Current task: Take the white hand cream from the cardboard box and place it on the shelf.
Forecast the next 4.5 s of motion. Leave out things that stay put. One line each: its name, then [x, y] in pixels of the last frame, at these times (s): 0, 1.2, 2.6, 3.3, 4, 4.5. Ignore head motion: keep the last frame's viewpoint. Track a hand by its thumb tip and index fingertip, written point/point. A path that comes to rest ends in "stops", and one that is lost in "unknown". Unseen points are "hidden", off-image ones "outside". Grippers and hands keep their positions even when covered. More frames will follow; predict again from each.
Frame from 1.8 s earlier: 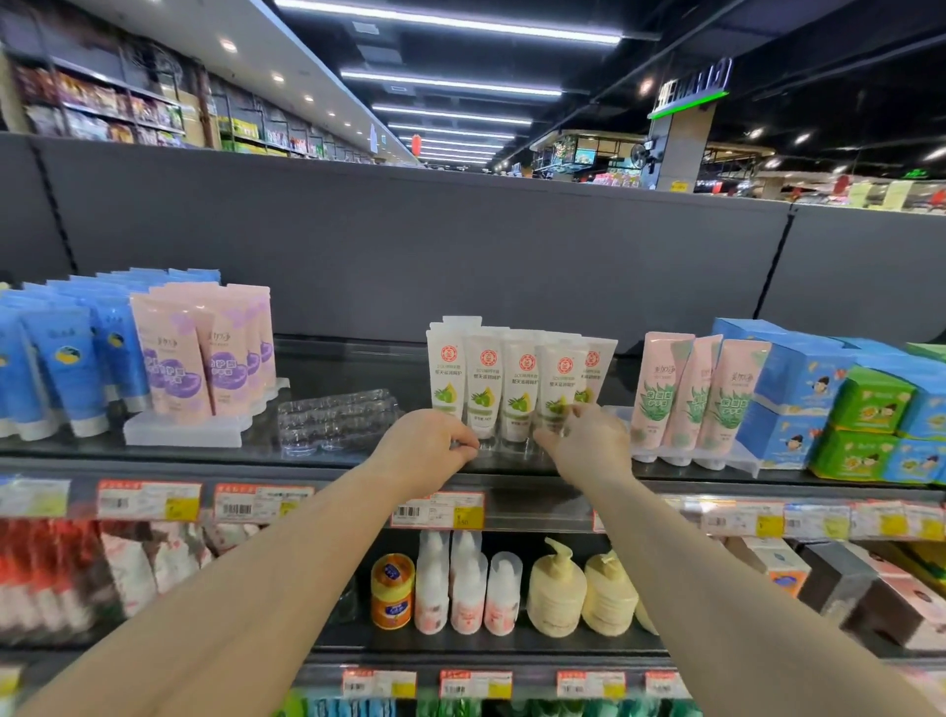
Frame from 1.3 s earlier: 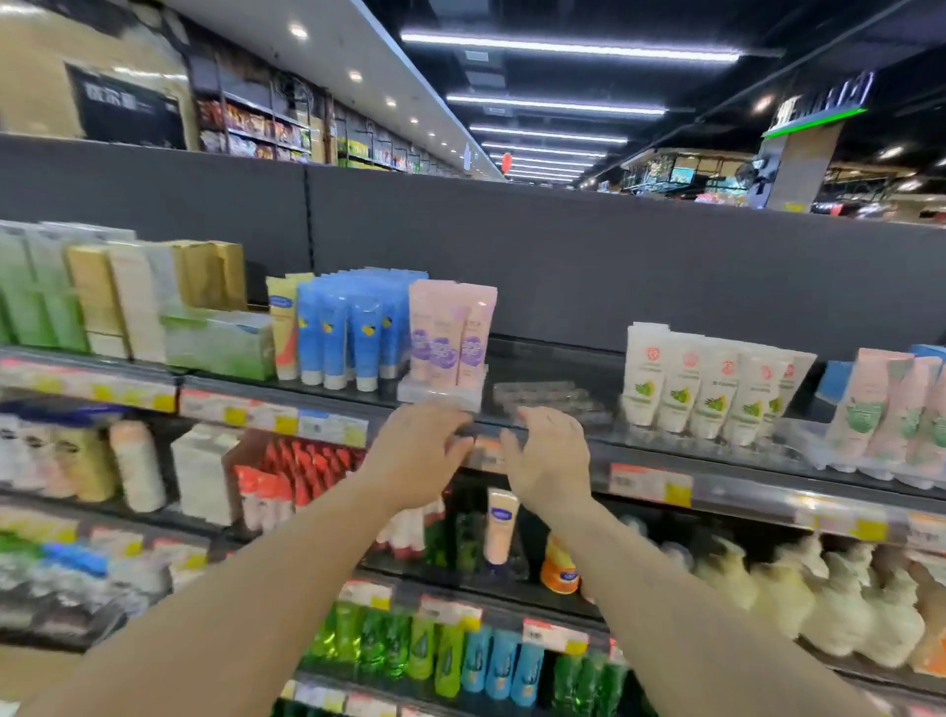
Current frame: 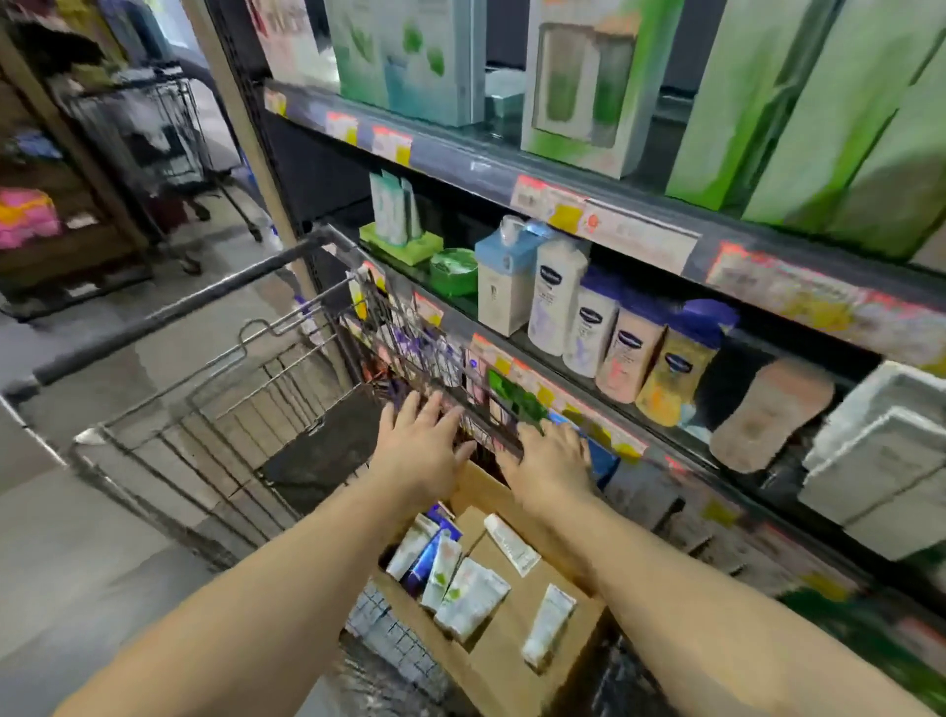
white hand cream tube: [548, 624] [481, 538] [577, 475] hidden hidden hidden
white hand cream tube: [480, 603] hidden [605, 513] hidden hidden hidden
left hand: [475, 435]/[461, 397] [473, 530]/[473, 530] [586, 511]/[595, 512] unknown
right hand: [497, 448]/[518, 422] [466, 562]/[472, 546] [566, 527]/[580, 511] unknown

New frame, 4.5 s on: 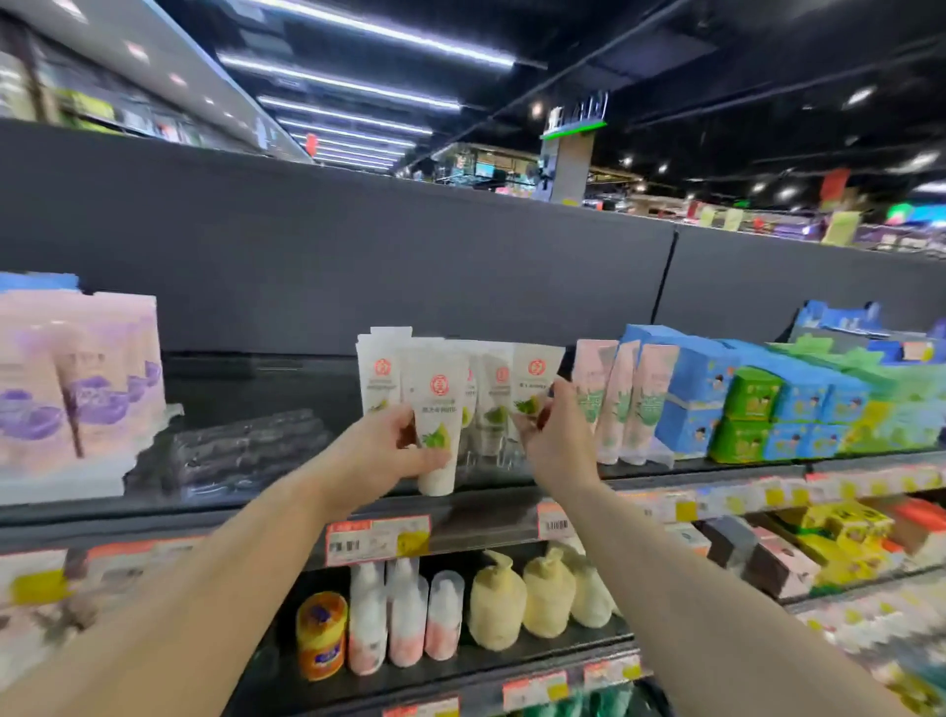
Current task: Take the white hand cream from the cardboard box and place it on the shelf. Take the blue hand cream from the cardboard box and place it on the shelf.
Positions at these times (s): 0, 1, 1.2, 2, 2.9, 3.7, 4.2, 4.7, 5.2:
white hand cream tube: [438, 417] [439, 413] [436, 412] [409, 379] [404, 396] [393, 403] [386, 407] stops
left hand: [449, 456]/[456, 423] [449, 444]/[452, 409] [447, 443]/[450, 409] [369, 398]/[381, 394] [369, 448]/[366, 454] [364, 473]/[375, 435] [233, 514]/[235, 467] unknown
right hand: [519, 413]/[532, 390] [516, 417]/[539, 398] [518, 429]/[539, 406] [380, 421]/[399, 392] [372, 435]/[403, 418] [370, 452]/[396, 427] [237, 491]/[254, 471] unknown

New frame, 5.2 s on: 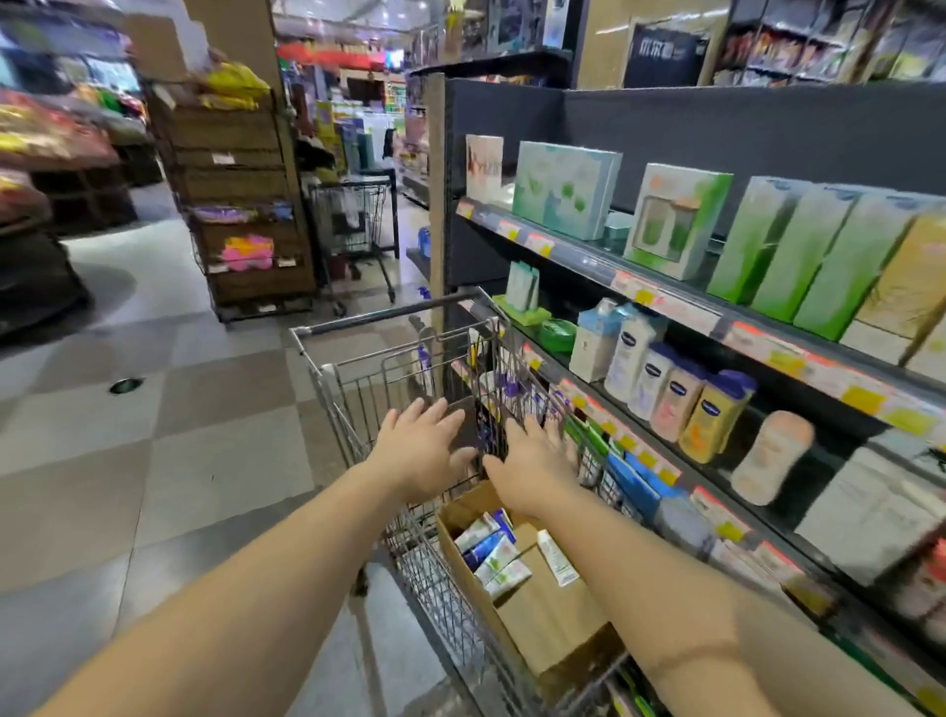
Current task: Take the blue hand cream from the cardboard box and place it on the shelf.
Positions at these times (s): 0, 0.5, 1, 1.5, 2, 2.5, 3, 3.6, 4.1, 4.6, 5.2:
white hand cream tube: [497, 560] [497, 560] [497, 560] [497, 560] [503, 518] [495, 500] [641, 455] hidden hidden hidden hidden
white hand cream tube: [508, 578] [508, 578] [508, 578] [507, 578] [498, 537] [515, 532] [654, 453] hidden hidden hidden hidden
left hand: [474, 443]/[463, 401] [497, 403]/[494, 375] [503, 467]/[515, 449] [492, 516]/[506, 502] [504, 508]/[506, 508] [498, 489]/[501, 490] [624, 460]/[647, 453] unknown
right hand: [489, 446]/[510, 413] [511, 420]/[533, 400] [524, 507]/[541, 498] [487, 586]/[511, 594] [489, 543]/[505, 538] [494, 545]/[512, 550] [624, 478]/[656, 487] unknown

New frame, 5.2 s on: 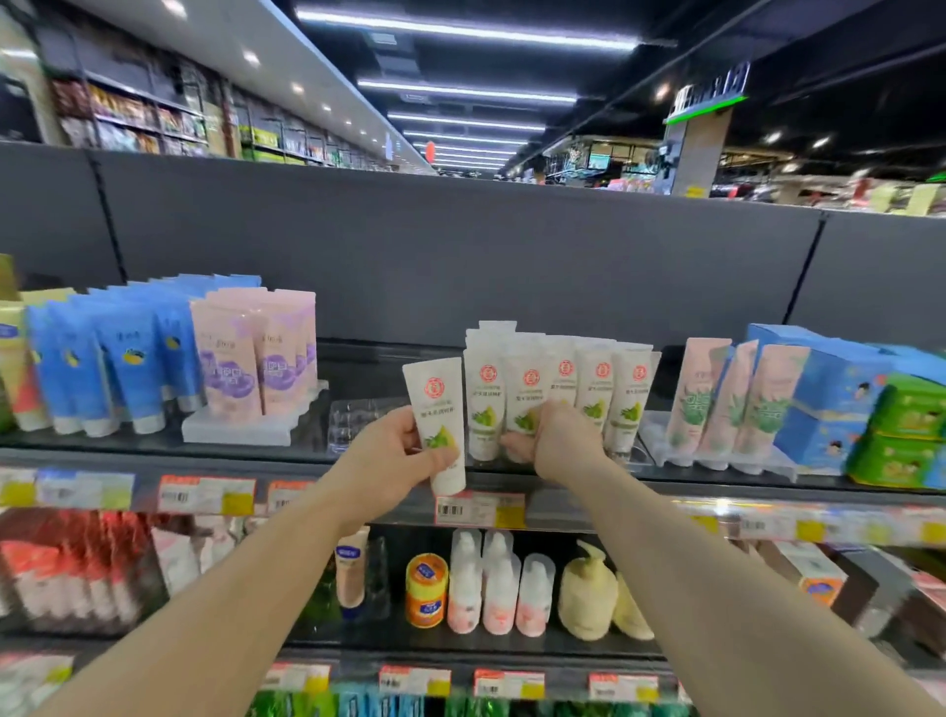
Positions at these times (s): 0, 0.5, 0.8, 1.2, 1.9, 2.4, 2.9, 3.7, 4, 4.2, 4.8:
white hand cream tube: [439, 421] [496, 398] [538, 401] [577, 391] [568, 401] stops
left hand: [453, 451]/[454, 423] [506, 428]/[506, 401] [532, 424]/[534, 405] [487, 442]/[488, 440] [493, 456]/[493, 435] [471, 469]/[461, 442] outside outside outside outside outside
right hand: [499, 435]/[526, 440] [488, 453]/[503, 416] [514, 441]/[525, 418] [553, 423]/[571, 407] [551, 437]/[567, 425] [546, 459]/[552, 446] outside outside outside outside outside

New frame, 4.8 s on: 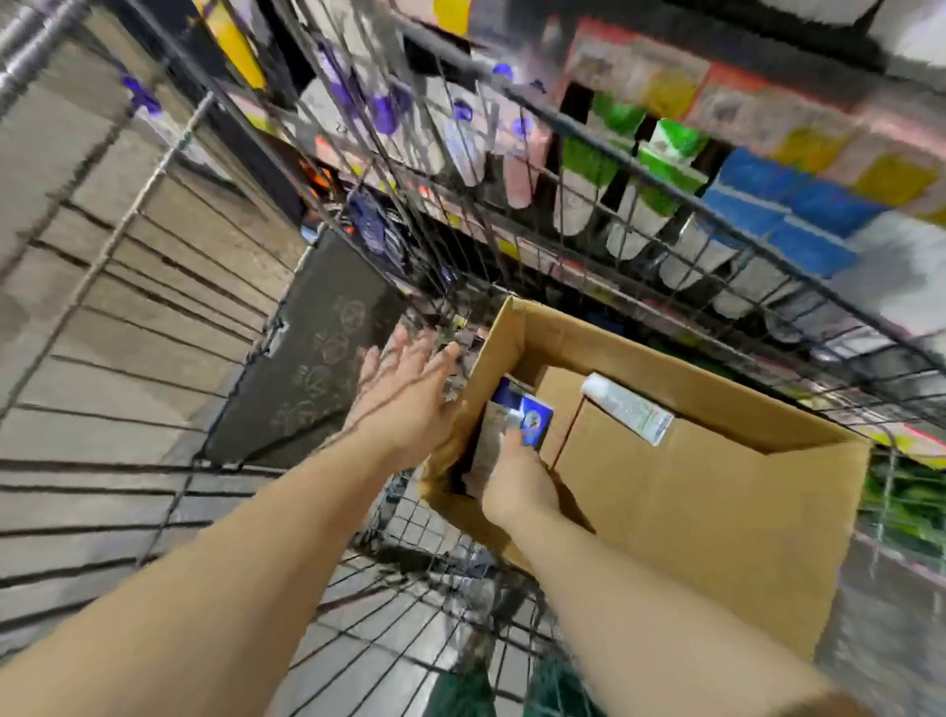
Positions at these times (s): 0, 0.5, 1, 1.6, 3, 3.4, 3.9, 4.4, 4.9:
white hand cream tube: [492, 441] [510, 424] [526, 396] [529, 402] hidden hidden hidden hidden hidden
white hand cream tube: [628, 408] [628, 408] [624, 403] [603, 464] hidden hidden hidden hidden hidden
left hand: [465, 392]/[454, 332] [485, 400]/[469, 365] [526, 400]/[522, 398] [530, 404]/[521, 402] unknown
right hand: [475, 476]/[509, 430] [506, 449]/[506, 431] [613, 427]/[617, 404] [596, 452]/[609, 413] unknown

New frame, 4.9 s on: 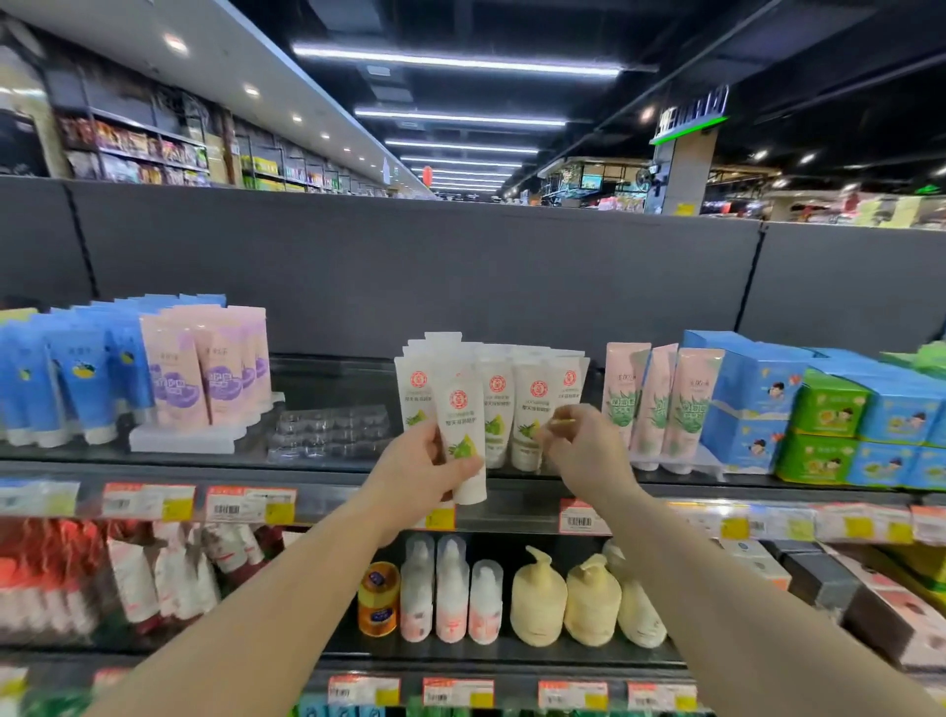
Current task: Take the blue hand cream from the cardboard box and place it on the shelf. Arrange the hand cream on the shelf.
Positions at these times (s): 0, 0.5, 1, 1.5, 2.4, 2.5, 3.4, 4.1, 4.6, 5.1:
white hand cream tube: [461, 426] [601, 397] [572, 410] [569, 410] [568, 416] [568, 416] hidden hidden hidden hidden
left hand: [477, 460]/[475, 431] [511, 450]/[514, 450] [486, 476]/[489, 455] [492, 482]/[491, 449] [427, 478]/[426, 452] [382, 490]/[377, 467] outside outside outside outside
right hand: [537, 426]/[553, 413] [570, 433]/[582, 424] [556, 439]/[573, 434] [558, 442]/[575, 430] [503, 471]/[510, 468] [438, 481]/[438, 474] outside outside outside outside

